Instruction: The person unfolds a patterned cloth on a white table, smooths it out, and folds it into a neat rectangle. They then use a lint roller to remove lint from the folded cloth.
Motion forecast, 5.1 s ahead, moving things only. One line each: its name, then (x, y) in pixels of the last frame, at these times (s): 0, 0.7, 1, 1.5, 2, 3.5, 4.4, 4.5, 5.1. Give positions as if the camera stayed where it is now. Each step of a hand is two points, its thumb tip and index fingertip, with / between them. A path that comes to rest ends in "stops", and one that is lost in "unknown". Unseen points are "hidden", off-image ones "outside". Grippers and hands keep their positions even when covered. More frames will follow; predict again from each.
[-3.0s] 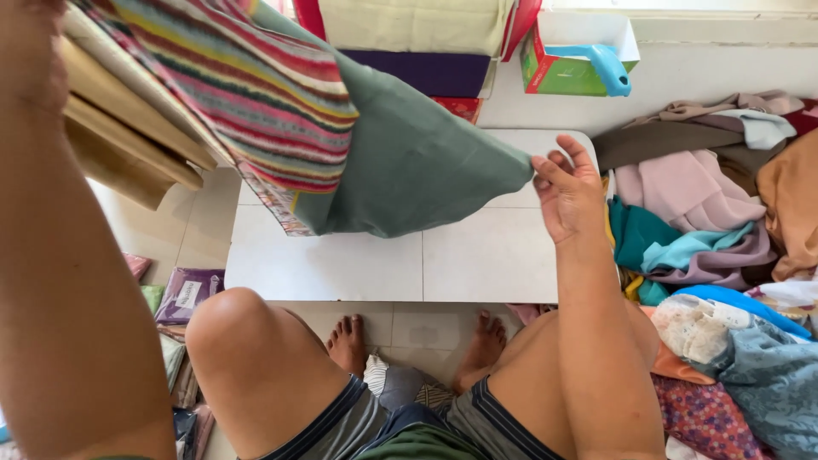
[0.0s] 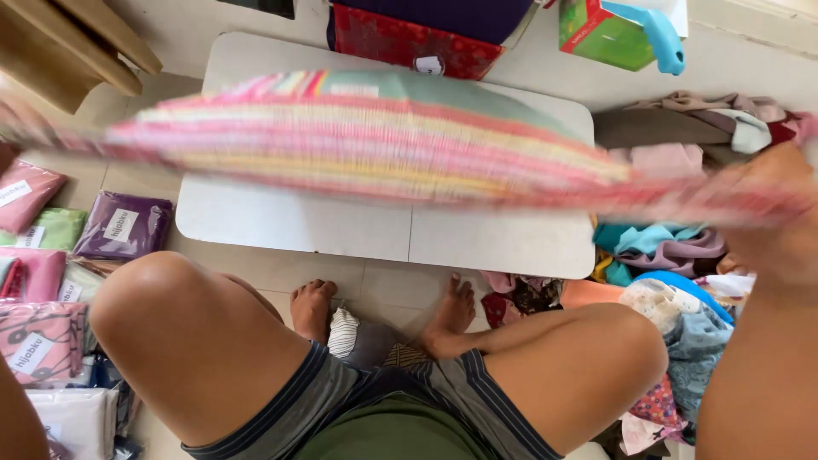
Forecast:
green cloth with colorful stripes: (390, 143) (386, 226) (393, 208) (390, 209) (384, 211) (388, 179) (388, 167) (389, 168) (381, 172)
right hand: (772, 240)/(742, 208) (571, 238)/(570, 241) (547, 198)/(548, 200) (512, 198)/(515, 150) (513, 188)/(513, 177) (500, 159)/(504, 141) (528, 157)/(527, 144) (528, 155)/(527, 143) (535, 166)/(534, 158)

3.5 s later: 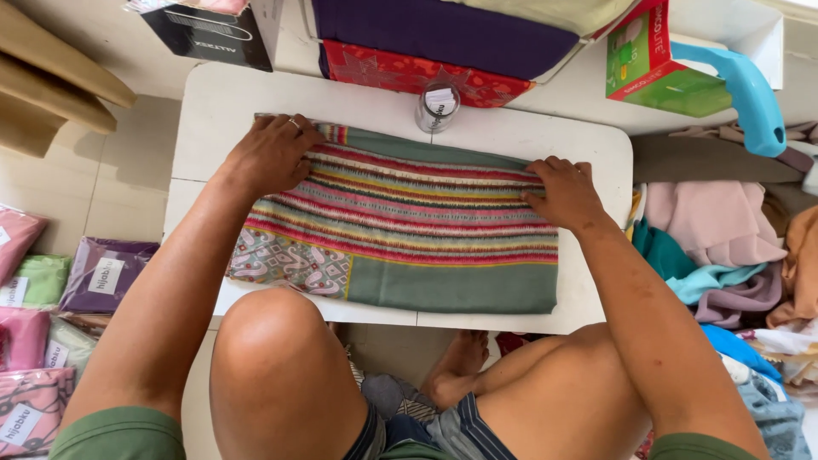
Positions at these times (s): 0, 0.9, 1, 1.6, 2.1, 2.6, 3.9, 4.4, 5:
green cloth with colorful stripes: (399, 220) (399, 211) (399, 212) (391, 221) (390, 210) (397, 202) stops
blue lint roller: (726, 74) (726, 74) (726, 74) (726, 74) (726, 74) (726, 74) (757, 9) (544, 278) (565, 143)
left hand: (309, 163)/(314, 140) (287, 152)/(288, 137) (283, 148)/(281, 134) (254, 147)/(257, 135) (253, 117)/(255, 104) (327, 233)/(326, 168) (317, 203)/(317, 148) (322, 250)/(331, 213) (317, 241)/(322, 206)
right hand: (526, 195)/(530, 172) (559, 196)/(558, 181) (559, 194)/(558, 179) (566, 208)/(565, 197) (557, 174)/(564, 157) (488, 248)/(495, 176) (754, 51)/outside (552, 299)/(560, 278) (567, 177)/(585, 147)

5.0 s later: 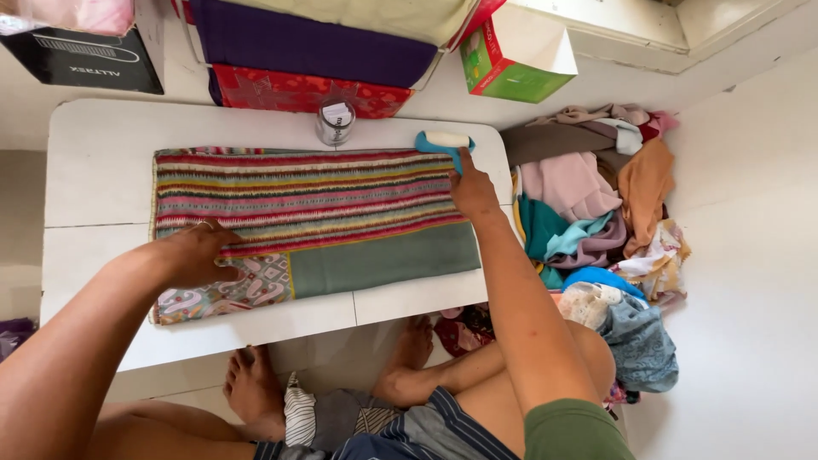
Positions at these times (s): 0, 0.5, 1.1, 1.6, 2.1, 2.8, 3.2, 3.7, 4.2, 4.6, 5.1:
blue lint roller: (449, 149) (474, 268) (411, 252) (199, 275) (467, 248) (334, 222) (195, 236) (473, 204) (364, 187) (172, 185) (441, 204)
left hand: (238, 277)/(237, 243) (220, 270)/(218, 247) (188, 302)/(194, 286) (163, 262)/(167, 243) (191, 297)/(200, 257) (169, 261)/(151, 223) (163, 267)/(152, 207) (182, 289)/(178, 218) (192, 272)/(169, 235) (220, 291)/(212, 258) (211, 273)/(204, 261)
right hand: (457, 177)/(465, 151) (490, 293)/(489, 262) (443, 257)/(417, 243) (239, 277)/(209, 270) (495, 257)/(479, 243) (362, 225)/(341, 216) (232, 233)/(206, 226) (497, 209)/(481, 197) (390, 190)/(373, 183) (203, 180)/(175, 173) (466, 214)/(447, 196)

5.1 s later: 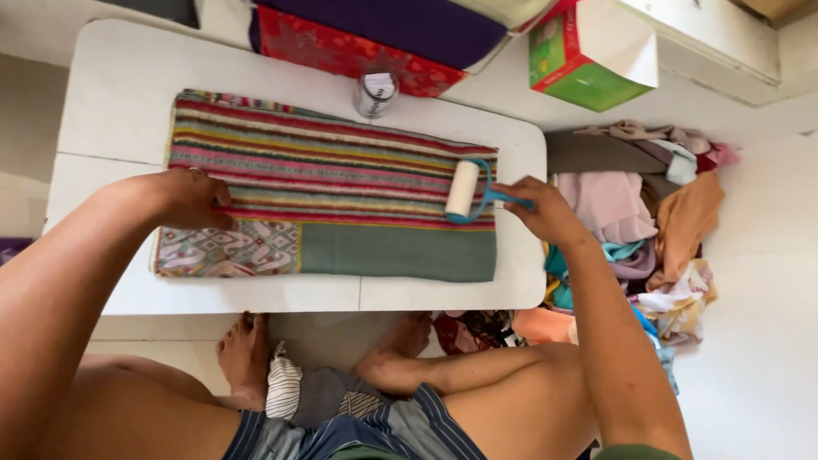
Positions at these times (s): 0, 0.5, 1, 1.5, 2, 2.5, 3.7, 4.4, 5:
green cloth with colorful stripes: (332, 194) (332, 194) (332, 194) (352, 190) (359, 189) (348, 198) stops
blue lint roller: (478, 193) (455, 208) (455, 208) (455, 208) (455, 208) (455, 208) (486, 166) (495, 157) (421, 171)
left hand: (228, 226)/(222, 212) (309, 210)/(310, 185) (419, 276)/(429, 261) (476, 271)/(474, 277) (474, 264)/(475, 275) (473, 269)/(475, 273) (244, 197)/(230, 114) (252, 170)/(233, 110) (240, 182)/(229, 125)
right hand: (504, 209)/(487, 186) (503, 184)/(507, 161) (491, 155)/(492, 142) (500, 147)/(496, 142) (510, 131)/(496, 125) (495, 143)/(493, 139) (490, 190)/(506, 175) (499, 177)/(508, 165) (454, 174)/(435, 160)

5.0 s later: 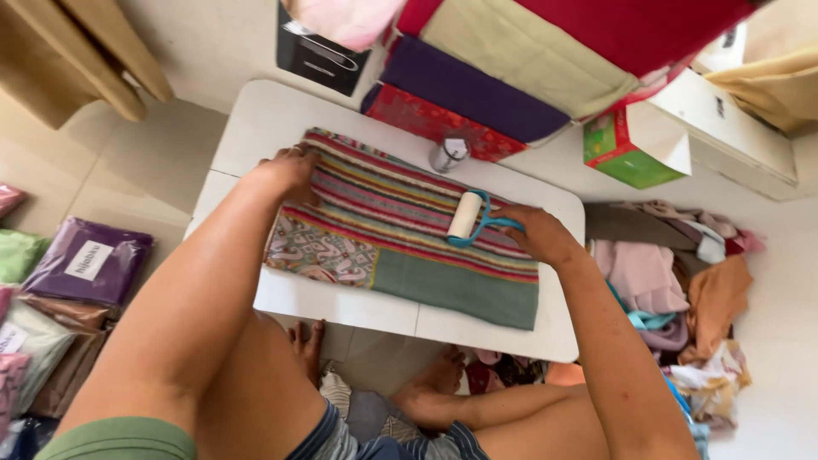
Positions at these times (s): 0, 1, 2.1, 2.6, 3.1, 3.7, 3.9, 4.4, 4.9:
blue lint roller: (478, 220) (492, 229) (541, 285) (526, 302) (363, 259) (287, 243) (342, 266) (547, 317) (409, 230)
left hand: (318, 204)/(319, 157) (297, 208)/(300, 177) (299, 213)/(319, 154) (285, 256)/(295, 245) (302, 202)/(301, 181) (294, 202)/(302, 185) (288, 218)/(303, 204) (254, 252)/(286, 203) (267, 194)/(274, 167)
right hand: (507, 227)/(491, 213) (519, 244)/(509, 227) (549, 304)/(551, 292) (556, 312)/(537, 297) (398, 269)/(374, 257) (321, 263)/(302, 246) (376, 284)/(355, 269) (583, 333)/(560, 309) (441, 246)/(421, 228)

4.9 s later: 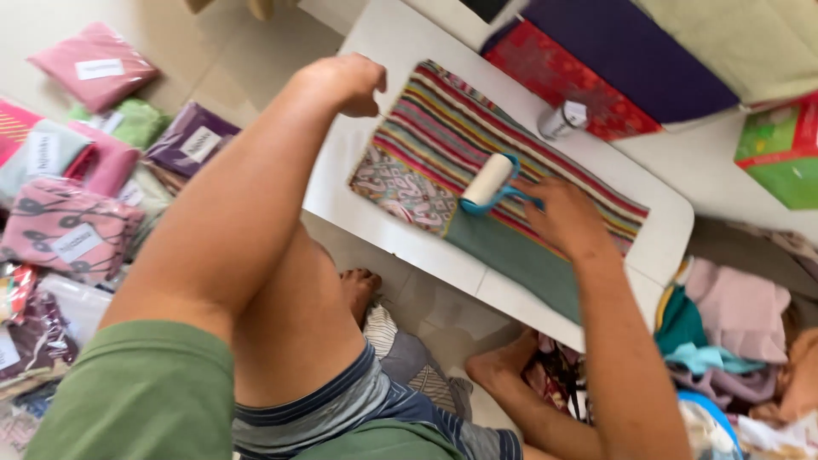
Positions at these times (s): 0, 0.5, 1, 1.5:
blue lint roller: (498, 187) (490, 174) (450, 146) (448, 119)
left hand: (366, 118)/(377, 93) (376, 129)/(384, 96) stops
right hand: (528, 212)/(512, 188) (506, 177)/(490, 165) (475, 159)/(455, 142) (483, 142)/(465, 118)

